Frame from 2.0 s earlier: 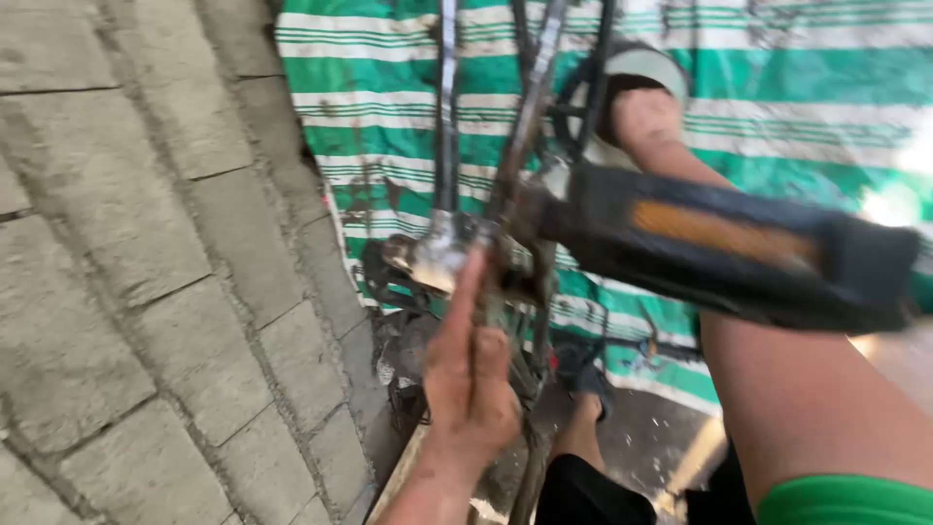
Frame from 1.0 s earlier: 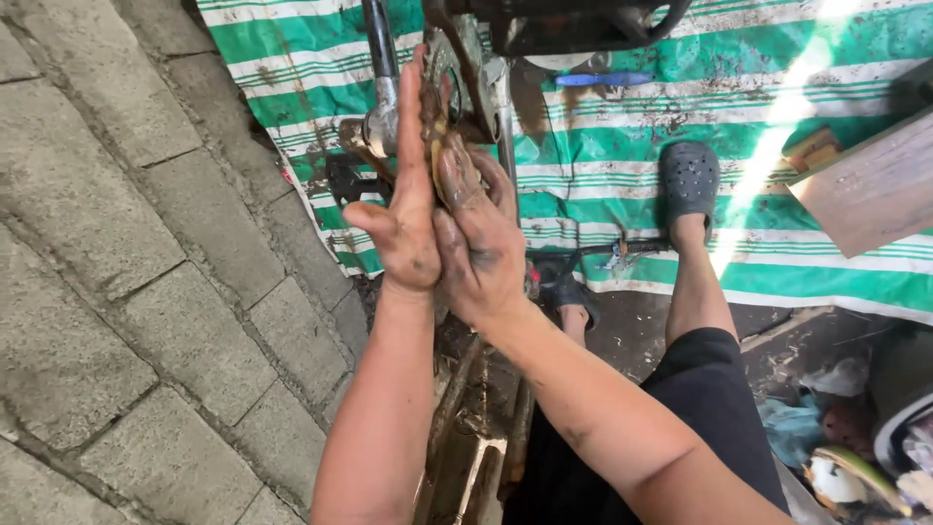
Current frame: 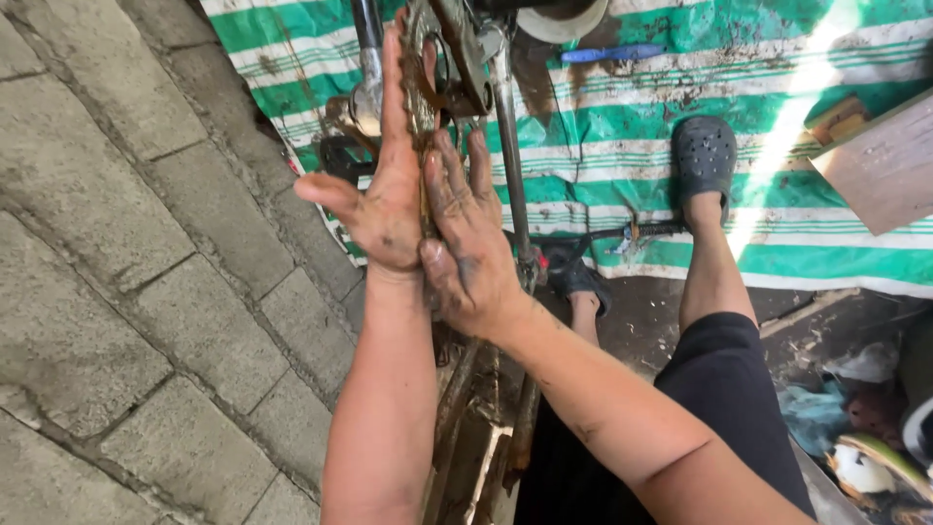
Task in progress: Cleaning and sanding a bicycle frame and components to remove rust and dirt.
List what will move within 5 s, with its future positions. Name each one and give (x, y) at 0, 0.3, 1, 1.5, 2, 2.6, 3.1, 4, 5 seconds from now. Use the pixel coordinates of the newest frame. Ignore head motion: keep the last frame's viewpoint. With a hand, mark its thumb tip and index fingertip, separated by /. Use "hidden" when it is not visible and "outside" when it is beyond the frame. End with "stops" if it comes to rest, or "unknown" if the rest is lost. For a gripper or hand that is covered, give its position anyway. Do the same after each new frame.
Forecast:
yellow and black sandpaper piece: (427, 182) (409, 108) (435, 191) (487, 161) (403, 90) (417, 112) (417, 150) (432, 222) (533, 156)
rusty crankset with chainring: (427, 70) (421, 51) (427, 94) (430, 109) (424, 57) (436, 69) (438, 63) (426, 106) (449, 126)
left hand: (251, 162)/(370, 40) (287, 191)/(390, 40) (293, 190)/(383, 50) (307, 196)/(391, 52) (311, 198)/(387, 62) (317, 188)/(397, 48) (318, 182)/(396, 49) (307, 175)/(390, 57) (408, 76)/(395, 20)
right hand: (431, 240)/(431, 160) (404, 154)/(419, 64) (449, 227)/(443, 182) (509, 173)/(497, 158) (419, 155)/(418, 90) (410, 200)/(437, 115) (405, 227)/(436, 143) (436, 253)/(435, 196) (562, 172)/(544, 171)

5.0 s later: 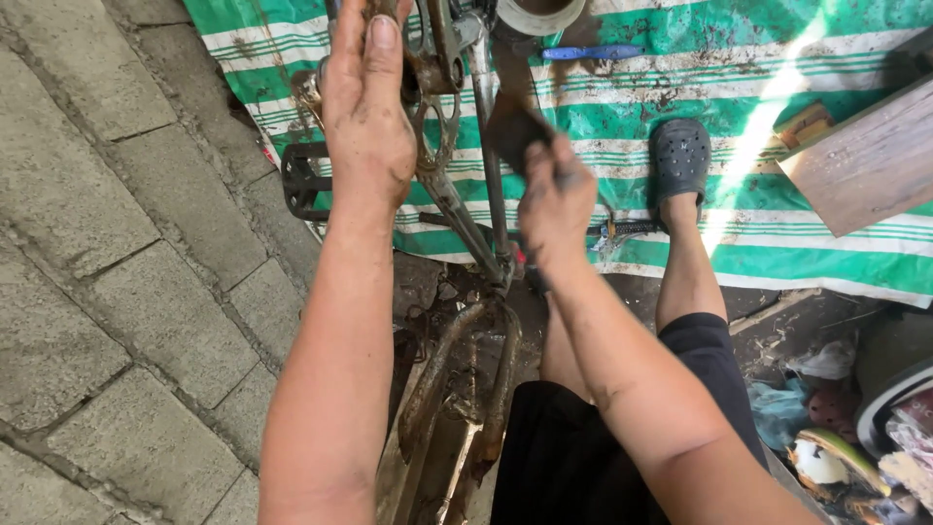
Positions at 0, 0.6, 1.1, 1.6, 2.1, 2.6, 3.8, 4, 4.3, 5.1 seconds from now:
yellow and black sandpaper piece: (515, 131) (491, 58) outside outside outside hidden outside outside outside outside
rusty crankset with chainring: (427, 88) (399, 18) outside (326, 51) (354, 78) (416, 98) (415, 44) (427, 39) (409, 41) (389, 31)
left hand: (384, 29)/outside (385, 49)/outside (391, 21)/outside (367, 26)/outside (360, 38)/(345, 20) (448, 118)/(464, 169) outside outside outside outside
right hand: (543, 149)/(525, 148) (478, 38)/(473, 60) outside outside outside outside outside outside outside outside

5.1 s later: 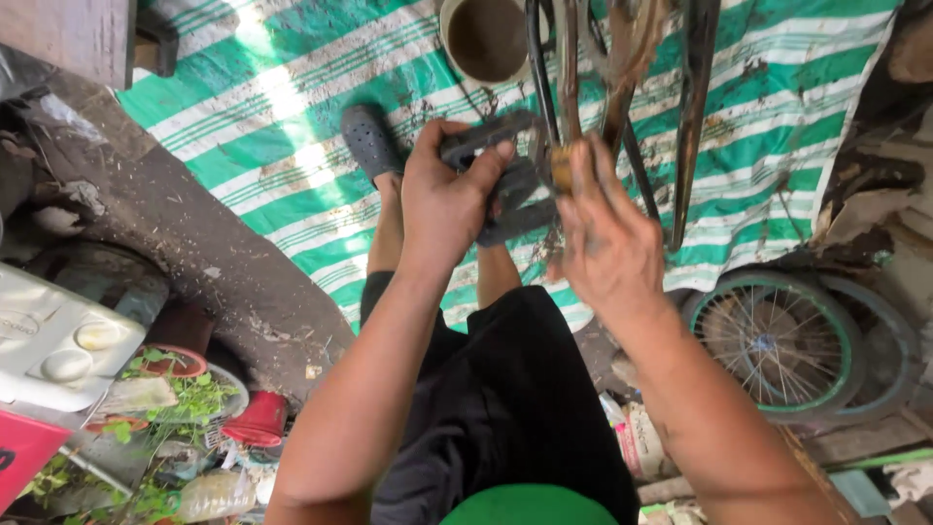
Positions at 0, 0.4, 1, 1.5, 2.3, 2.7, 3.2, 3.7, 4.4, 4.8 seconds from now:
yellow and black sandpaper piece: (563, 168) (642, 221) (569, 133) (613, 177) (550, 161) (556, 141) (544, 64) (565, 50) (565, 45) (571, 39)
rusty crankset with chainring: (620, 29) (601, 64) (612, 47) (606, 59) (608, 59) (609, 56) (596, 44) (606, 50) stops
black bicycle pedal: (503, 178) (498, 189) (504, 182) (509, 184) (534, 204) (526, 215) (494, 191) stops
left hand: (502, 146)/(484, 141) (509, 157)/(475, 103) (510, 159)/(509, 118) (541, 168)/(511, 99) (532, 172)/(559, 145) (562, 133)/(535, 82) (557, 7)/(500, 8) (539, 2)/(486, 15) (581, 29)/(529, 51) (584, 45)/(525, 57)
right hand: (552, 248)/(577, 151) (674, 235)/(682, 205) (562, 172)/(566, 140) (623, 207)/(611, 191) (600, 170)/(583, 130) (654, 164)/(560, 133) (540, 180)/(551, 159) (545, 179)/(553, 155) (540, 182)/(561, 161) (548, 183)/(552, 155)

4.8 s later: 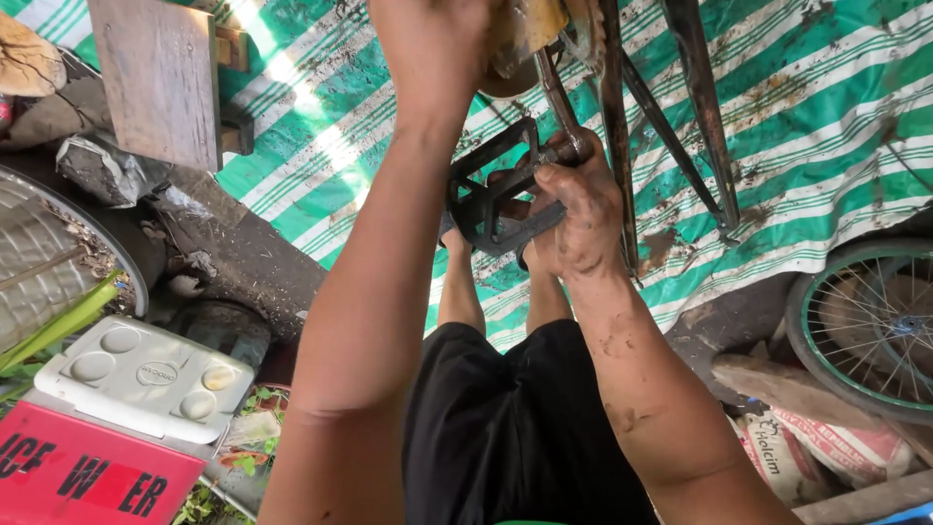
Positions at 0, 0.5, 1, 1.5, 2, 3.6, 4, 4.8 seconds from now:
yellow and black sandpaper piece: (534, 26) (548, 44) (550, 16) (546, 29) (548, 42) (555, 77) (464, 51) (464, 41)
rusty crankset with chainring: (583, 29) (584, 14) (587, 11) (585, 24) (594, 34) (576, 47) (567, 33) outside
left hand: (548, 28)/(495, 54) outside/(499, 25) outside outside/(478, 19) (513, 5)/(459, 32) (547, 75)/(513, 66) (451, 34)/(432, 42) (513, 50)/(516, 56)
right hand: (550, 169)/(554, 142) (543, 164)/(554, 143) (545, 167)/(551, 140) (550, 169)/(554, 146) (551, 163)/(556, 142) (532, 180)/(524, 143) (583, 179)/(540, 168) (544, 304)/(541, 295)

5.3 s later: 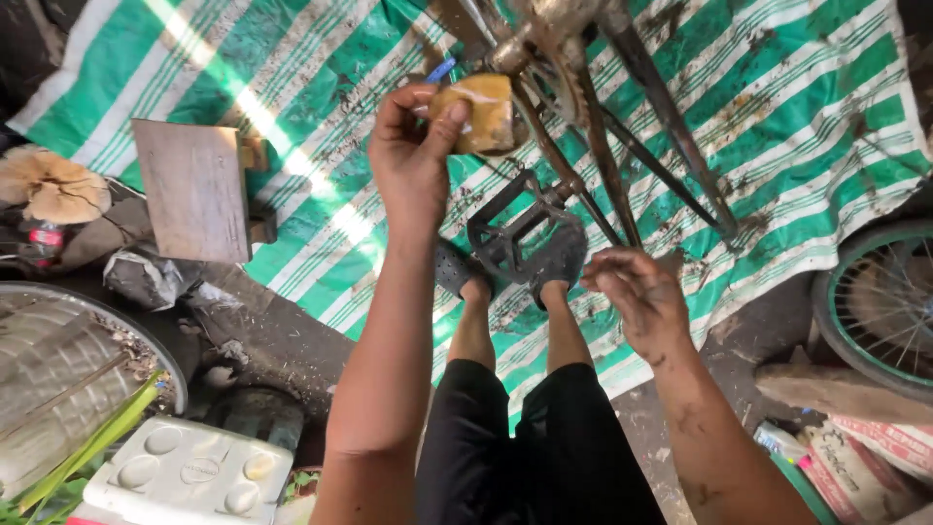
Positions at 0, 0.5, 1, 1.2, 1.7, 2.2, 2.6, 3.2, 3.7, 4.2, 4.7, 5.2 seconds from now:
yellow and black sandpaper piece: (475, 114) (515, 171) (720, 136) (790, 83) outside outside outside outside outside outside outside outside
rusty crankset with chainring: (551, 58) (551, 58) (551, 58) (551, 58) (532, 44) (527, 80) (529, 59) (509, 18) (499, 33) (492, 3) (511, 30) (500, 32)
black bicycle pedal: hidden hidden hidden hidden outside outside outside outside outside (783, 11) (791, 26) (775, 11)
left hand: (461, 108)/(438, 100) (509, 174)/(482, 173) (735, 180)/(731, 140) (728, 166)/(698, 118) (905, 21)/(800, 26) (773, 54)/(736, 63) outside/(756, 4) outside outside/(744, 47) outside/(741, 50) outside/(760, 103) outside/(750, 93)
right hand: (599, 281)/(595, 263) (663, 257)/(655, 233) (706, 137)/(688, 117) (808, 65)/(795, 57) outside outside outside outside outside outside outside outside

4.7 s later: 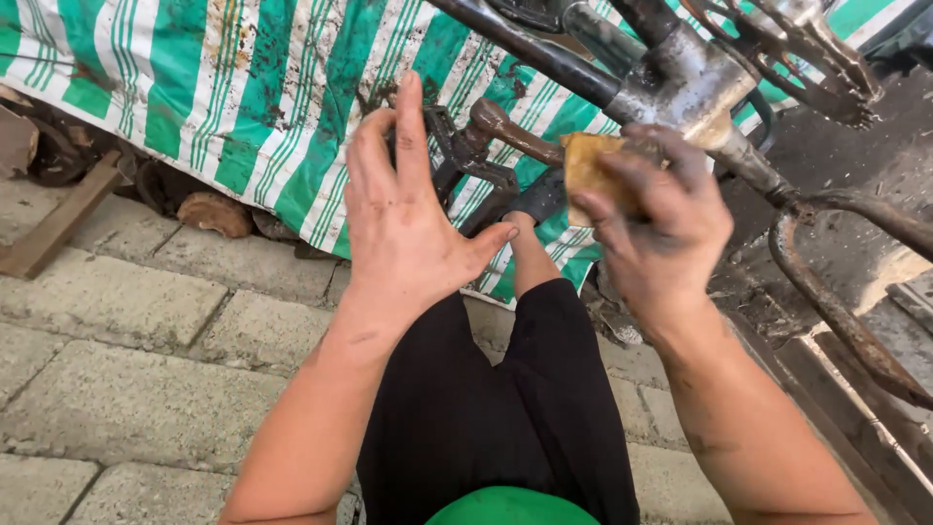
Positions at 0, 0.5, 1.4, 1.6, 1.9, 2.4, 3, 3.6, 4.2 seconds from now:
yellow and black sandpaper piece: (598, 175) (566, 175) (541, 157) (544, 154) (524, 142) (483, 117) (548, 146) (503, 110) (502, 146)
rusty crankset with chainring: (787, 55) (772, 49) (770, 41) (766, 39) (765, 46) (771, 35) (782, 24) (790, 22) (764, 24)
black bicycle pedal: (459, 168) (460, 170) (468, 166) (468, 163) (470, 177) (470, 192) (467, 175) (475, 187) (456, 213)
left hand: (525, 212)/(408, 81) (490, 227)/(415, 87) (504, 221)/(419, 88) (500, 220)/(418, 86) (523, 207)/(421, 97) (510, 234)/(428, 101) (521, 227)/(431, 93) (515, 214)/(433, 110) (477, 250)/(370, 130)
right hand: (570, 199)/(613, 152) (574, 198)/(569, 147) (565, 174)/(540, 131) (569, 171)/(552, 125) (551, 148)/(518, 117) (520, 174)/(483, 129) (583, 152)/(543, 119) (516, 129)/(511, 122) (520, 146)/(515, 125)

